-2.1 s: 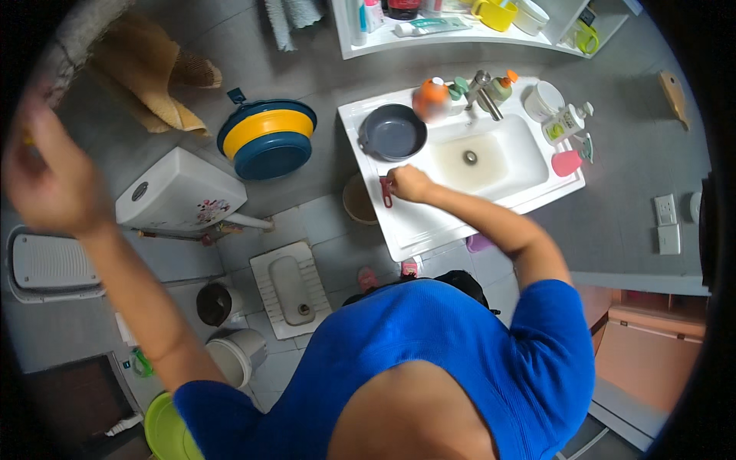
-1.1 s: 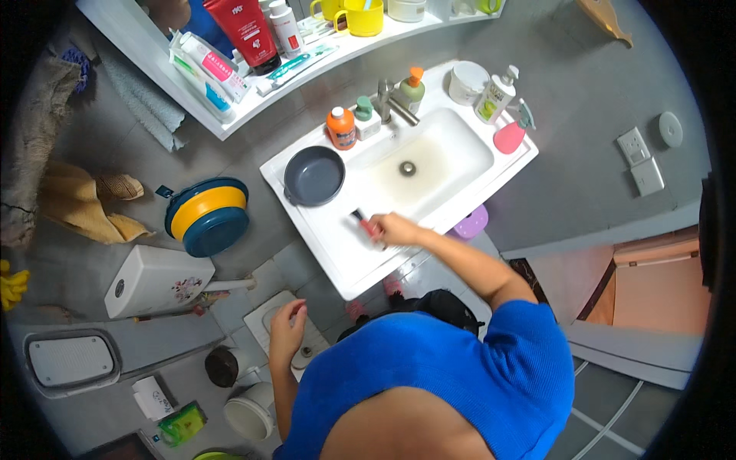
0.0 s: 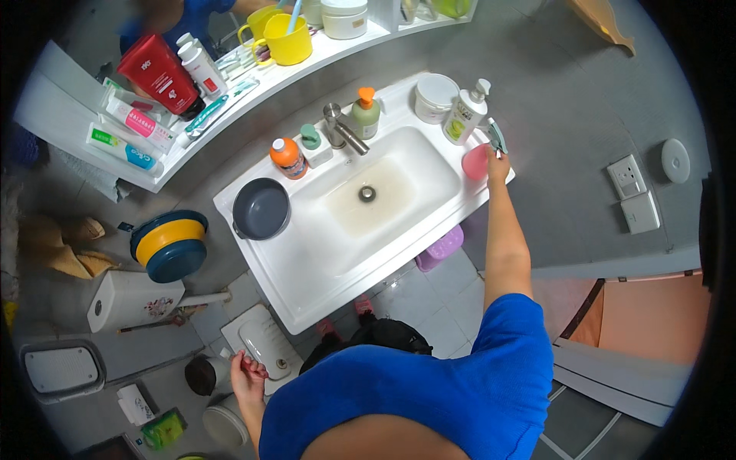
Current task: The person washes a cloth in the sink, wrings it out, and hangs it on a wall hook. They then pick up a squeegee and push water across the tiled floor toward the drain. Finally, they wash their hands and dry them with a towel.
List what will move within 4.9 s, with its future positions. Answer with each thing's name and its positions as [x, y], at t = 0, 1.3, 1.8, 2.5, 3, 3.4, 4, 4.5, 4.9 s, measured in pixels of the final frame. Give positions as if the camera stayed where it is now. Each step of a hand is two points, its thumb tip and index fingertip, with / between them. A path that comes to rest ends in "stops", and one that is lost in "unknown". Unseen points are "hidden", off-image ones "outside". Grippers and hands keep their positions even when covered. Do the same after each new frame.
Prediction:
small red-handled brush: [254, 368] [401, 405] [489, 414] [473, 330] [471, 165] [467, 160] [489, 300] [573, 374] [604, 364]
pink spray bottle with teal trigger: [480, 158] [441, 421] [519, 419] [502, 322] [486, 161] stops
left hand: [239, 352]/[243, 355] [416, 418]/[429, 382] [493, 426]/[509, 393] [489, 340]/[487, 300] [484, 180]/[472, 152] [474, 172]/[464, 145] [494, 298]/[493, 285] [542, 358]/[539, 353] [530, 350]/[527, 336]
right hand: [485, 145]/[493, 147] [439, 410]/[476, 386] [520, 406]/[535, 387] [521, 349]/[534, 321] [514, 352]/[517, 340] [515, 352]/[517, 343] [509, 346]/[509, 336] [570, 380]/[566, 378] [600, 370]/[598, 366]

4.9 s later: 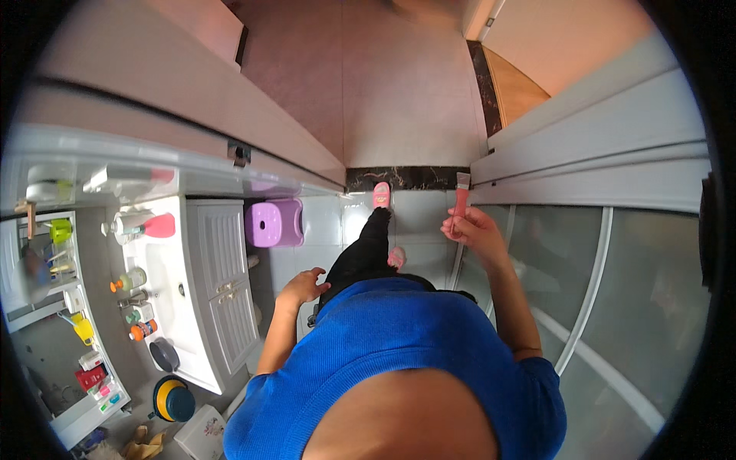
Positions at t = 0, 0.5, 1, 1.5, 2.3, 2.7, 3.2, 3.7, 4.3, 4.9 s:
small red-handled brush: [460, 200] [451, 59] outside outside hidden hidden hidden hidden hidden hidden
left hand: [328, 286]/[321, 271] [357, 136]/[354, 127] [341, 65]/[337, 64] [321, 37]/[313, 41] outside outside [388, 20]/[379, 30] [479, 106]/[476, 120] [490, 151]/[491, 161] [483, 321]/[482, 324]
right hand: [458, 217]/[452, 213] [453, 72]/[450, 69] outside outside unknown

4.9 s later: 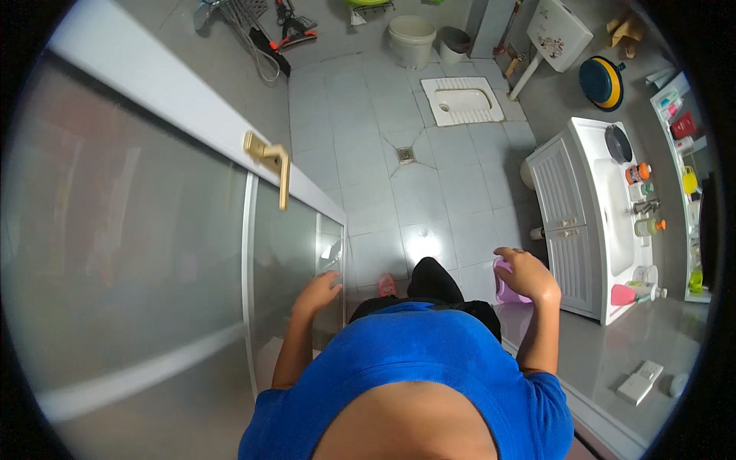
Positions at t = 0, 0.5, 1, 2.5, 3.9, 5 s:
long-handled gray floor squeegee: hidden outside outside outside [376, 63] [343, 78]
left hand: [340, 286]/[336, 275] [329, 229]/[325, 230] [333, 193]/[332, 196] [315, 95]/[319, 99] [361, 60]/[362, 63] [351, 67]/[351, 71]
right hand: [500, 268]/[501, 251] [475, 87]/[473, 82] [405, 20]/[402, 19] outside [373, 1]/[367, 11] [350, 33]/[351, 41]

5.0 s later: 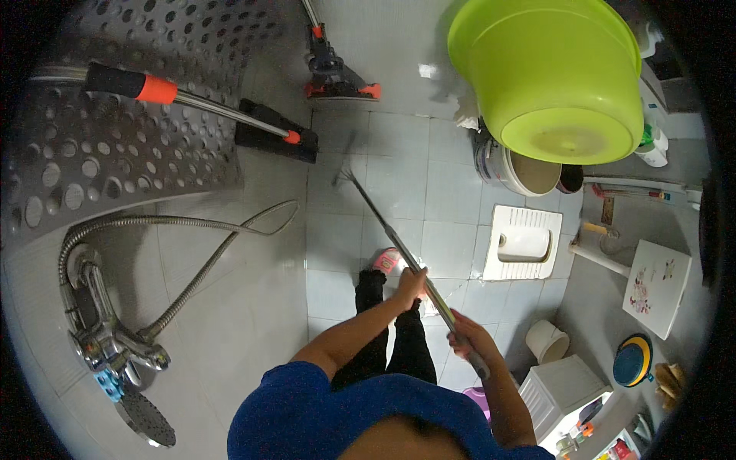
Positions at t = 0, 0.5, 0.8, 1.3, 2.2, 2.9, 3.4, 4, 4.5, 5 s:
long-handled gray floor squeegee: [405, 255] [406, 227] [399, 219] [465, 220] [453, 221] [427, 238] [464, 277] [425, 255] [490, 302] [517, 349]
left hand: [424, 271]/[421, 273] [415, 245]/[411, 250] [405, 235]/[404, 242] [450, 223]/[442, 231] [429, 220]/[421, 222] [409, 238]/[404, 244] [442, 289]/[436, 294] [392, 253]/[389, 257] [357, 296]/[353, 295] [362, 349]/[356, 347]
right hand: [455, 321]/[447, 309] [438, 298]/[432, 298] [420, 289]/[415, 288] [452, 283]/[443, 291] [438, 273]/[428, 274] [417, 283]/[418, 265] [446, 334]/[447, 317] [405, 274]/[407, 258] [469, 331]/[469, 317] [498, 362]/[495, 349]

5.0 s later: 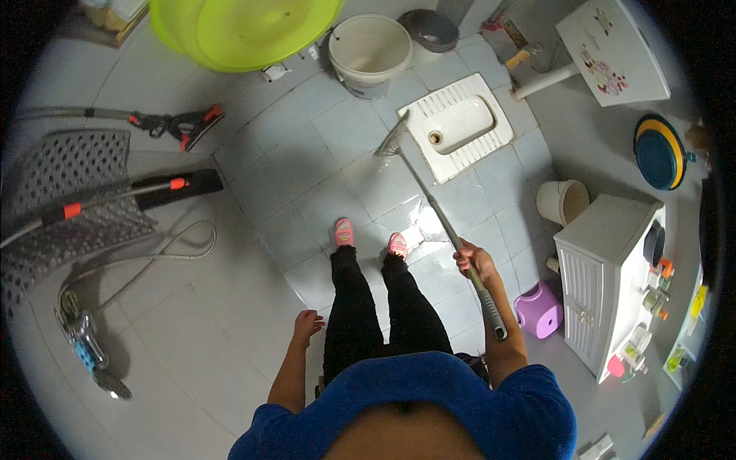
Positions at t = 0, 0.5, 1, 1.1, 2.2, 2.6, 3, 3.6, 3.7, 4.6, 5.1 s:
long-handled gray floor squeegee: [443, 219] [349, 230] [363, 222] [392, 219] [367, 256] [460, 234] [505, 230] [456, 253] [489, 234] [500, 253] [548, 236]
left hand: [315, 310]/[314, 311] [320, 335]/[322, 335] [305, 345]/[307, 345] [305, 340]/[308, 341] [329, 350]/[331, 349] [341, 343]/[342, 343] [352, 336]/[352, 336] [369, 353]/[369, 351] [368, 355]/[368, 355] [365, 348]/[366, 347] [369, 333]/[367, 333]
right hand: [460, 250]/[454, 238] [362, 248]/[360, 232] [372, 237]/[369, 219] [405, 238]/[405, 222] [375, 265]/[368, 251] [468, 245]/[463, 228] [512, 247]/[509, 230] [460, 262]/[449, 250] [500, 244]/[488, 231] [517, 262]/[499, 251] [554, 256]/[551, 234]

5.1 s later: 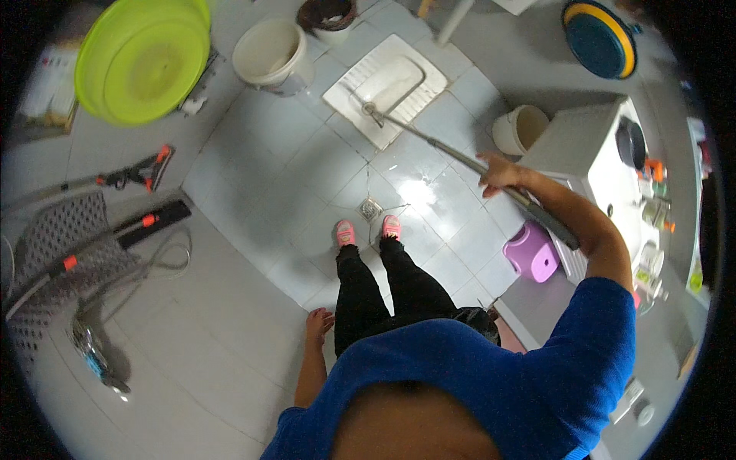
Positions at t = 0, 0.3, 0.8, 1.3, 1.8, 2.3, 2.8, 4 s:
long-handled gray floor squeegee: [469, 163] [472, 224] [369, 211] [309, 140] [437, 253] [446, 355] [453, 351] [467, 349]
left hand: [322, 308]/[324, 308] [361, 259]/[372, 266] [339, 203]/[333, 207] [234, 148]/[226, 156] [404, 289]/[402, 292] [426, 306]/[423, 300] [423, 295]/[421, 293] [406, 281]/[404, 280]
right hand: [482, 183]/[476, 161] [470, 249]/[472, 246] [354, 219]/[361, 216] [284, 135]/[280, 139] [424, 232]/[420, 230] [447, 356]/[446, 355] [456, 351]/[457, 350] [467, 351]/[468, 346]

